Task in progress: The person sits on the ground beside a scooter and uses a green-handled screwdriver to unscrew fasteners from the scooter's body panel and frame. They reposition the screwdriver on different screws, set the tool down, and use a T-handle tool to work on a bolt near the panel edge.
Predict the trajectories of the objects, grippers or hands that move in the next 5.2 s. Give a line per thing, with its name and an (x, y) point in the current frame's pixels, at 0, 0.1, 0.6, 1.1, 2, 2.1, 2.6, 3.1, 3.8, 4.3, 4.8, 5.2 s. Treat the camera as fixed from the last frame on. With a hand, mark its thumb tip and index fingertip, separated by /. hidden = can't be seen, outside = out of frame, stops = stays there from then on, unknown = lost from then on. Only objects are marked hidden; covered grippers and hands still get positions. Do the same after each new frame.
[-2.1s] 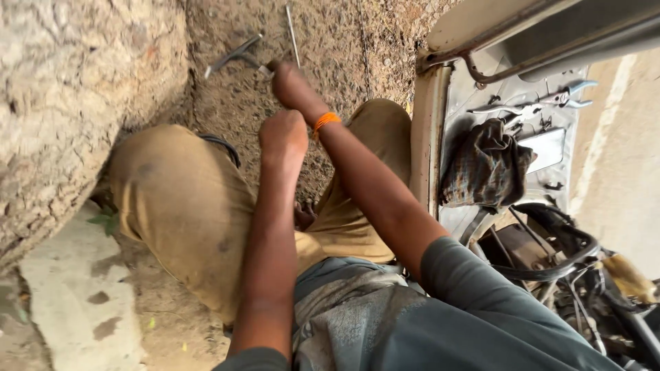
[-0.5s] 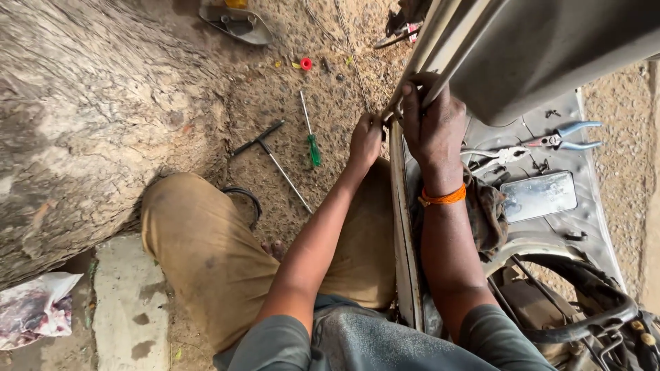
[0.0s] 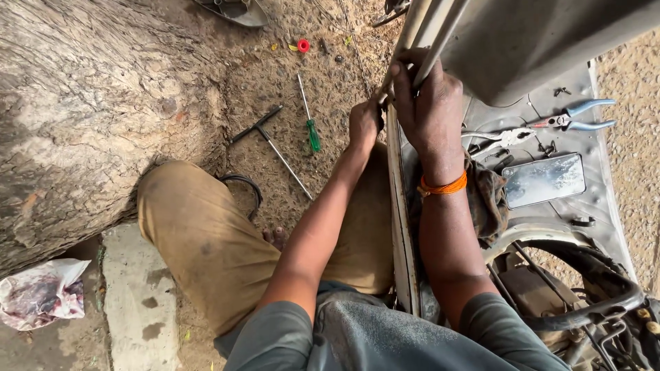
bent metal tube guard rail: (428, 41) (430, 41) (435, 40) (437, 41) (441, 48) (440, 49) (442, 51) (447, 52) (453, 56) (458, 57) stops
left hand: (375, 96)/(380, 117) (375, 98)/(380, 113) (377, 96)/(383, 110) (377, 98)/(384, 108) (378, 97)/(386, 111) (379, 99)/(387, 116) (382, 94)/(384, 119) (380, 103)/(386, 114) (383, 99)/(392, 117) (386, 109)/(388, 121) (378, 107)/(383, 100) (385, 106)/(384, 101)

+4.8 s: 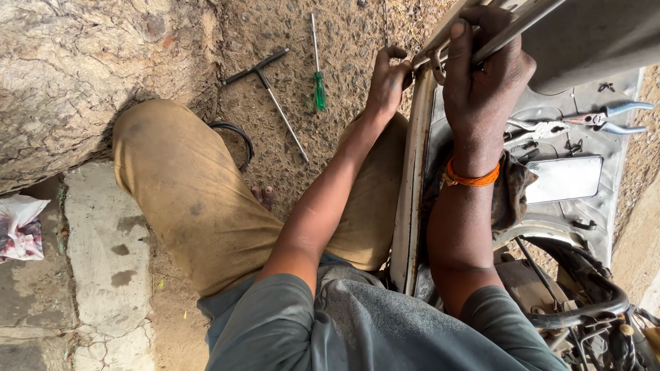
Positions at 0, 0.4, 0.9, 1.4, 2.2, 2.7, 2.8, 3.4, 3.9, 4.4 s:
bent metal tube guard rail: (500, 19) (500, 20) (484, 28) (391, 18) (380, 2) outside stops
dark checkered rag: (510, 192) (510, 192) (510, 192) (510, 192) (510, 192) (525, 186) (516, 218) (462, 221) (476, 200) (467, 145)
left hand: (400, 66)/(405, 58) (406, 65)/(405, 59) (392, 71)/(398, 68) (329, 63)/(328, 54) (334, 44)/(330, 33) (426, 64)/(433, 58) (487, 79)/(495, 73) (588, 129)/(608, 125) (574, 133)/(579, 114) (543, 9)/outside
right hand: (460, 23)/(466, 15) (455, 29)/(462, 19) (440, 43)/(443, 26) (371, 51)/(370, 61) (348, 107)/(355, 83) (560, 216)/(572, 198) (593, 245)/(594, 233) (540, 224)/(541, 223) (546, 217)/(557, 201) (521, 122)/(532, 113)

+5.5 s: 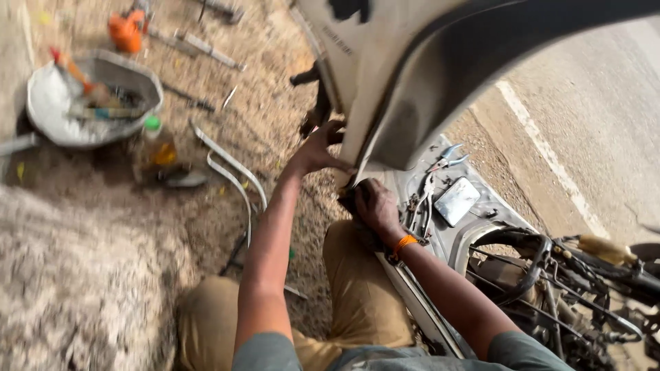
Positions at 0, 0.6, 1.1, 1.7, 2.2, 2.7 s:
dark checkered rag: (356, 206) (372, 197) (386, 196) (384, 187) (408, 164) (423, 179)
left hand: (350, 165)/(344, 122) (374, 145)/(359, 133) outside outside unknown
right hand: (358, 191)/(363, 189) (379, 189)/(386, 187) (388, 179)/(393, 178) (395, 177)/(398, 173) (418, 150)/(423, 141) (415, 156)/(426, 147)

